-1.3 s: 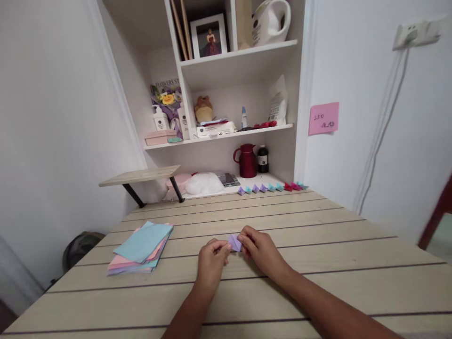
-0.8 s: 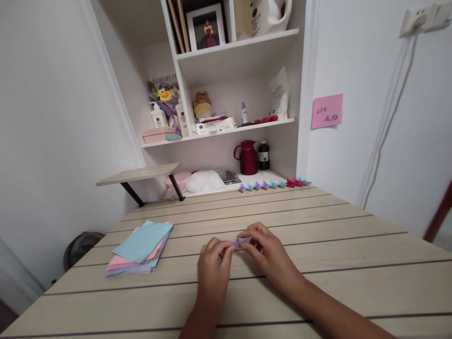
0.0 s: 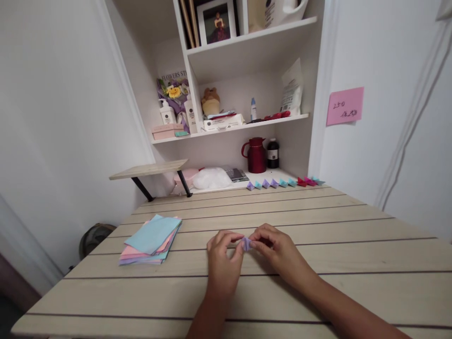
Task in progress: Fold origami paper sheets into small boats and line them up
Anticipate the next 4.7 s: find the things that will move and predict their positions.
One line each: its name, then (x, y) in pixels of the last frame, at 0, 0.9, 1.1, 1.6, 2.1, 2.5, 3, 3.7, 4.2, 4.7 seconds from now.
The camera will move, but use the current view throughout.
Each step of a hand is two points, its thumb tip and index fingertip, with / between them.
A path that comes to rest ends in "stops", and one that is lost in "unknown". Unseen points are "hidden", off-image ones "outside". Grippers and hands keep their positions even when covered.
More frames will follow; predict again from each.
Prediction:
small folded purple origami paper: (246, 244) (249, 252) (250, 251) (250, 248) (251, 251) (250, 250) (253, 252) (250, 252) (253, 249) (254, 257)
left hand: (239, 243)/(244, 240) (241, 249)/(247, 250) (244, 250)/(250, 253) (244, 250)/(247, 244) (244, 249)/(248, 251) (244, 250)/(249, 251) (248, 247)/(247, 239) (242, 250)/(245, 255) (248, 252)/(251, 257) (247, 255)/(248, 252)
right hand: (251, 241)/(251, 248) (253, 248)/(248, 247) (254, 247)/(252, 250) (258, 242)/(255, 247) (255, 246)/(252, 250) (257, 248)/(255, 251) (258, 245)/(255, 248) (252, 250)/(249, 238) (259, 254)/(246, 242) (262, 254)/(250, 247)

